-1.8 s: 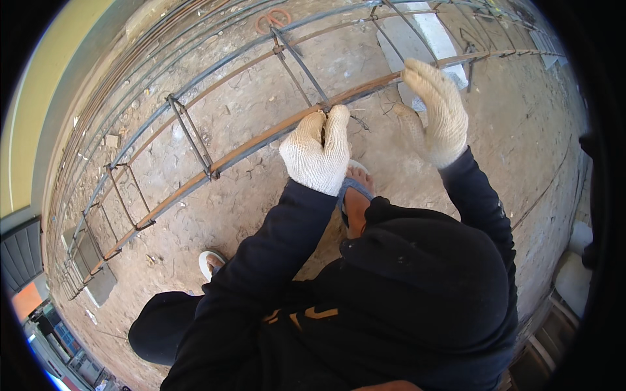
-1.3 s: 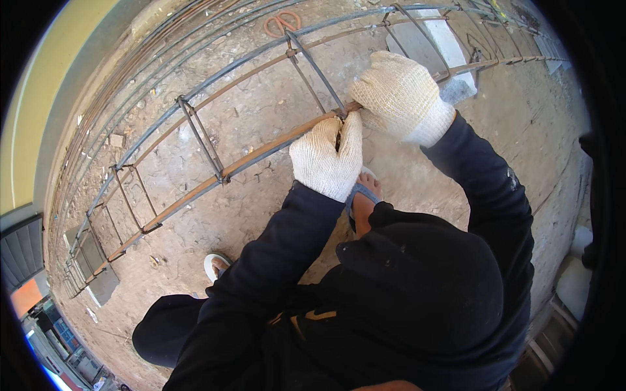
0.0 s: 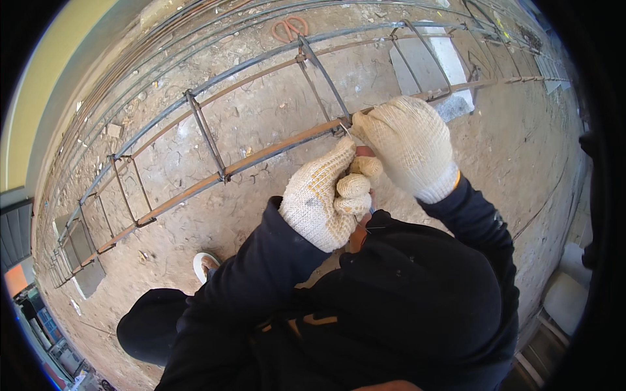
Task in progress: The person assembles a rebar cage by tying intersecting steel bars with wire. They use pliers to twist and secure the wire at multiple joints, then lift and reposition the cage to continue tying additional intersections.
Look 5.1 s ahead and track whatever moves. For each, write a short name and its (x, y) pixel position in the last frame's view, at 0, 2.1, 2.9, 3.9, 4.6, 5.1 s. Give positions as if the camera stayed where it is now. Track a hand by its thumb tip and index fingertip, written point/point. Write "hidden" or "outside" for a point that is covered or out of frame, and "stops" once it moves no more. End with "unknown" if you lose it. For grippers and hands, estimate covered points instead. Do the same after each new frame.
red-handled pliers: hidden (289, 190) (296, 199) (332, 189) (430, 170) (428, 154)
left hand: (338, 141)/(366, 149) (345, 130)/(355, 116) (296, 205)/(283, 198) (339, 202)/(345, 188) (444, 184)/(451, 158) (463, 174)/(470, 150)
right hand: (372, 148)/(356, 116) (388, 148)/(380, 143) (360, 122)/(399, 108) (387, 235)/(397, 220) (475, 181)/(477, 166) (494, 155)/(489, 132)

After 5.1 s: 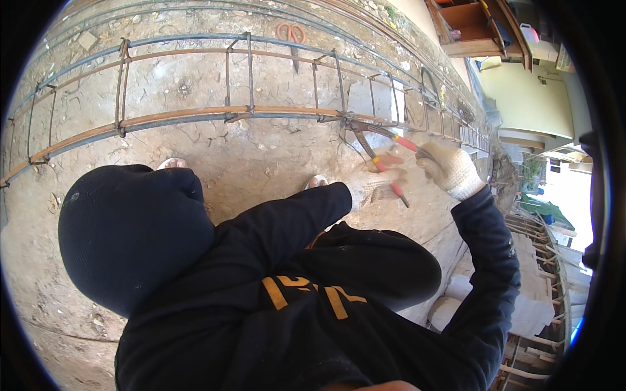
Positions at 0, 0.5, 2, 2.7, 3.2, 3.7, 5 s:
red-handled pliers: (385, 151) (393, 142) (326, 164) (366, 169) (384, 169) (383, 96) (362, 161)
left hand: (396, 174)/(401, 162) (418, 156)/(425, 155) (330, 184)/(324, 176) (372, 159)/(379, 155) (382, 141)/(388, 141) (402, 165)/(398, 167) (387, 143)/(381, 159)
right hand: (421, 164)/(420, 151) (418, 177)/(429, 130) (296, 192)/(299, 186) (371, 216)/(389, 185) (413, 212)/(447, 180) (426, 41)/(424, 53) (363, 209)/(391, 187)

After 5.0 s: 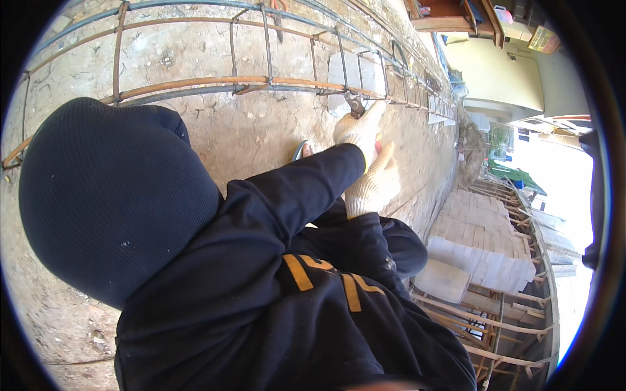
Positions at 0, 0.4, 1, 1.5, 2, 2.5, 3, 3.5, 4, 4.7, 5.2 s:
red-handled pliers: (364, 122) (358, 140) (360, 138) (372, 136) (376, 128) (376, 117) (379, 129) (367, 128) (364, 118) (323, 125) (323, 125)
long rebar cage: (327, 61) (327, 61) (327, 61) (327, 61) (327, 61) (327, 61) (327, 61) (327, 61) (327, 61) (327, 61) (252, 44)
left hand: (381, 106)/(375, 121) (369, 126)/(368, 117) (374, 129)/(374, 117) (378, 116)/(373, 107) (387, 113)/(388, 110) (393, 104)/(394, 119) (393, 120)/(393, 118) (389, 126)/(384, 126) (396, 121)/(366, 127) (298, 166)/(293, 166) (254, 235)/(229, 241)
right hand: (360, 169)/(387, 147) (353, 186)/(343, 174) (369, 185)/(361, 151) (401, 169)/(382, 143) (391, 163)/(398, 131) (393, 147)/(403, 131) (383, 172)/(387, 173) (367, 177)/(373, 176) (372, 181)/(369, 172) (373, 160)/(378, 157) (301, 178)/(306, 176)

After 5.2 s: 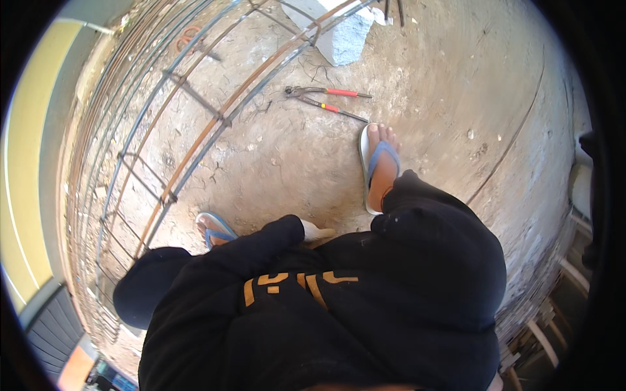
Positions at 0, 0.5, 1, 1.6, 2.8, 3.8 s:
long rebar cage: (201, 93) (264, 62) (308, 72) (280, 31) (281, 17) (281, 17)
short piece of tie wire: hidden hidden hidden hidden (379, 52) (343, 54)
left hand: (333, 235)/(319, 243) (349, 227)/(351, 246) (377, 190)/(372, 211) (369, 153)/(364, 152) (364, 50)/(389, 59) (349, 53)/(355, 53)
right hand: (371, 148)/(381, 138) (371, 147)/(380, 147) (375, 168)/(381, 158) (336, 87)/(317, 67) (408, 63)/(393, 62) (367, 55)/(362, 47)

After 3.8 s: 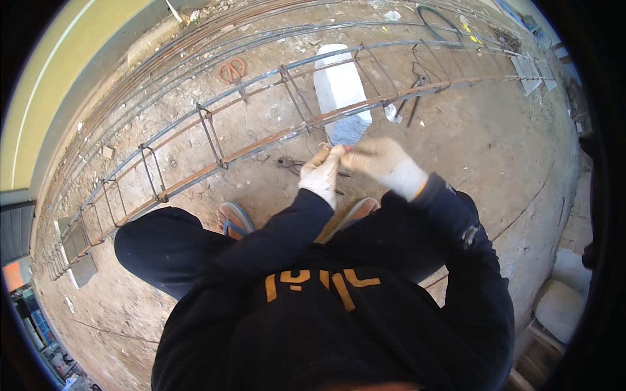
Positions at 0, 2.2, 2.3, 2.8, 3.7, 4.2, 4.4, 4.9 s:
red-handled pliers: (295, 165) (295, 165) (295, 165) (295, 165) (295, 165) (293, 169) (312, 166) (321, 175)
short piece of tie wire: (331, 147) (326, 127) (326, 126) (327, 122) (318, 125) (325, 120) stops
left hand: (337, 147)/(344, 147) (326, 125)/(337, 120) (327, 125)/(338, 120) (345, 133)/(356, 132) (371, 125)/(392, 139) (346, 196)/(339, 195) (330, 181)/(327, 179) (313, 173)/(304, 178)
right hand: (344, 156)/(349, 145) (335, 139)/(334, 130) (336, 133)/(338, 125) (329, 126)/(345, 120) (362, 114)/(360, 104) (331, 109)/(339, 113) (355, 139)/(357, 143) (333, 177)/(334, 168)

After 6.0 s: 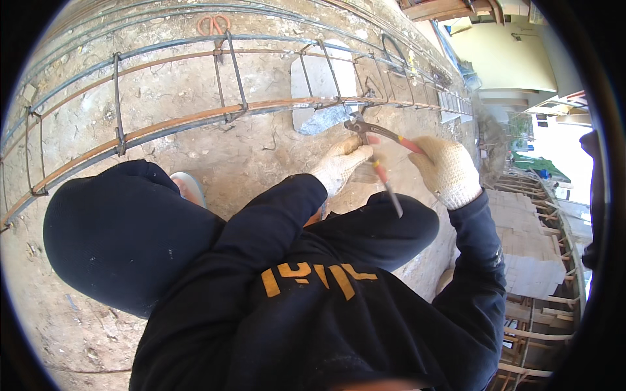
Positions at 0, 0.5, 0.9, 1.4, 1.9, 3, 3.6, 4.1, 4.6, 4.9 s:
red-handled pliers: (386, 152) (381, 138) (384, 130) (387, 126) (387, 129) (379, 131) (381, 132) (379, 137) (375, 142) (384, 132)
left hand: (370, 148)/(376, 140) (371, 132)/(375, 134) (372, 123)/(375, 121) (377, 118)/(382, 117) (379, 119)/(380, 119) (386, 110)/(390, 104) (389, 112)/(390, 102) (400, 127)/(398, 122) (392, 126)/(397, 128) (390, 117)/(395, 123)
right hand: (413, 154)/(416, 147) (412, 136)/(409, 130) (405, 143)/(400, 104) (408, 168)/(402, 108) (409, 171)/(404, 116) (405, 160)/(409, 164) (409, 173)/(420, 172) (402, 178)/(413, 186) (393, 180)/(403, 191) (395, 171)/(412, 160)

